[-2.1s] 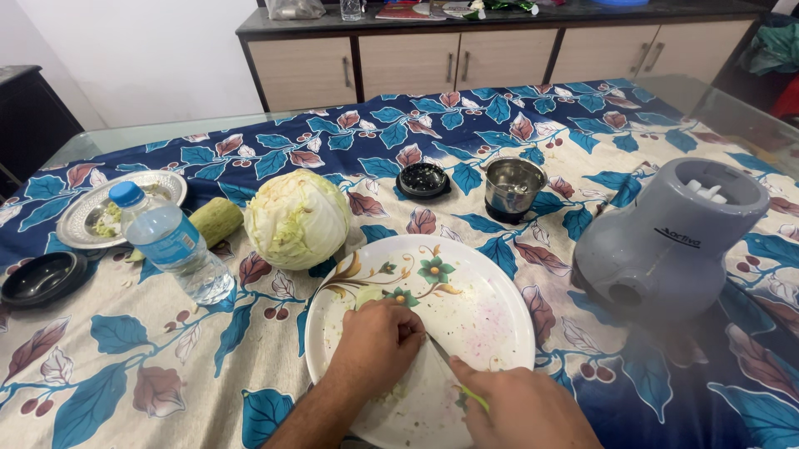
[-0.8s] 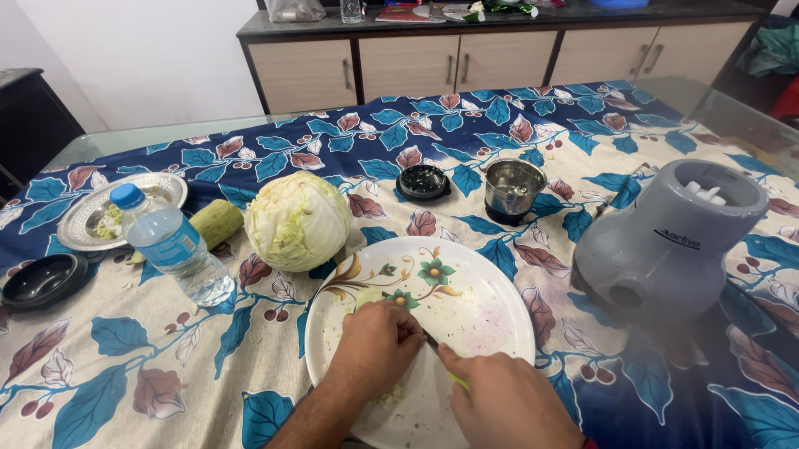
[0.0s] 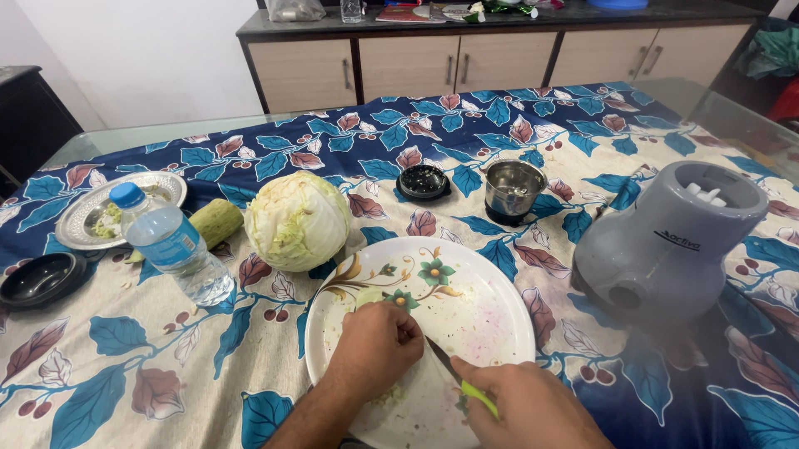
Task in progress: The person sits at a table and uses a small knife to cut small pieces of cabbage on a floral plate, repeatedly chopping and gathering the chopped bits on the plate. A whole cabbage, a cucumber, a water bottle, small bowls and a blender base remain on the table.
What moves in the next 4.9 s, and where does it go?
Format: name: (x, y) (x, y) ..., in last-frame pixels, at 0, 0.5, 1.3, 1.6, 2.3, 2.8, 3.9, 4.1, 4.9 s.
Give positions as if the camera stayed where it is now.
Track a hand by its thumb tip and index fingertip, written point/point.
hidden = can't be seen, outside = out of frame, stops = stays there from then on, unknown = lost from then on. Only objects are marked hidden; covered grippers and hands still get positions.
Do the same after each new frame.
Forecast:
small knife with green handle: (459, 378) (450, 378) (489, 390) (472, 389) (473, 375) (486, 383) (449, 371) (448, 372) (474, 377)
left hand: (417, 342)/(413, 343) (418, 344)/(412, 343) (432, 352)/(431, 345) (414, 340)/(417, 333) (395, 336)/(399, 317) (401, 329)/(405, 324) (410, 336)/(406, 337) (410, 335)/(406, 337) (410, 342)/(406, 343)
right hand: (474, 407)/(453, 361) (482, 413)/(447, 371) (508, 419)/(485, 375) (495, 427)/(471, 375) (486, 409)/(458, 352) (509, 417)/(479, 371) (468, 402)/(444, 354) (469, 404)/(437, 353) (491, 405)/(462, 359)

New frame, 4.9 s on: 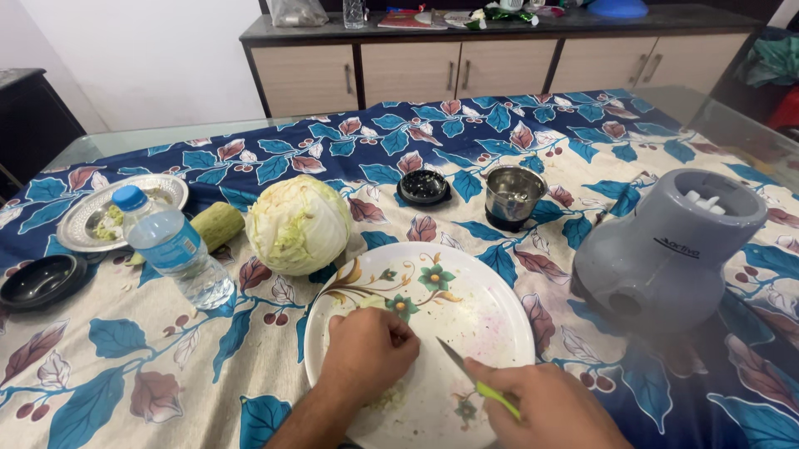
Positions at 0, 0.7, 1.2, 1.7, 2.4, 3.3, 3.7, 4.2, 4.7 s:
small knife with green handle: (474, 379) (452, 379) (446, 375) (467, 383) (452, 384) (477, 393) (459, 386) (451, 389) (491, 390)
left hand: (411, 344)/(406, 345) (412, 345)/(409, 343) (413, 348)/(414, 337) (414, 345)/(409, 343) (407, 350)/(425, 348) (415, 352)/(412, 351) (416, 355)/(415, 348) (417, 355)/(413, 354) (395, 344)/(399, 340)
right hand: (492, 407)/(463, 361) (473, 413)/(442, 362) (477, 412)/(440, 372) (476, 407)/(454, 359) (479, 420)/(445, 372) (482, 415)/(459, 368) (476, 418)/(453, 365) (475, 424)/(443, 374) (516, 420)/(490, 380)

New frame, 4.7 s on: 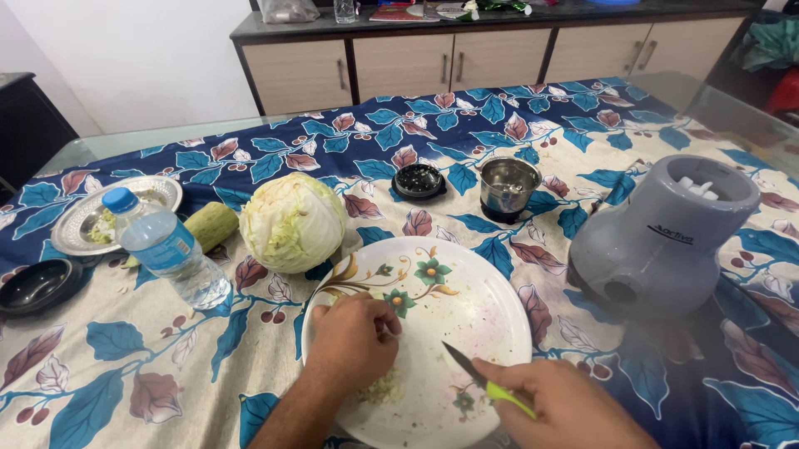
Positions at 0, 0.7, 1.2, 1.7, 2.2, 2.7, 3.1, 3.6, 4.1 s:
small knife with green handle: (484, 383) (480, 389) (459, 378) (484, 371) (442, 381) (458, 354) (432, 329) (445, 361) (435, 333)
pale cabbage leaf piece: (370, 297) (370, 297) (370, 297) (370, 297) (364, 306) (399, 308) (414, 319) stops
left hand: (388, 340)/(392, 337) (430, 355)/(430, 350) (428, 355)/(424, 353) (390, 342)/(390, 340) (366, 319)/(373, 298) (395, 326)/(396, 286) (406, 328)/(402, 309) (407, 334)/(400, 308) (409, 336)/(388, 332)
right hand: (509, 411)/(483, 373) (503, 415)/(470, 369) (487, 414)/(454, 371) (498, 397)/(470, 349) (472, 398)/(431, 362) (477, 386)/(458, 347) (448, 355)/(423, 309) (482, 405)/(444, 362) (454, 363)/(428, 318)

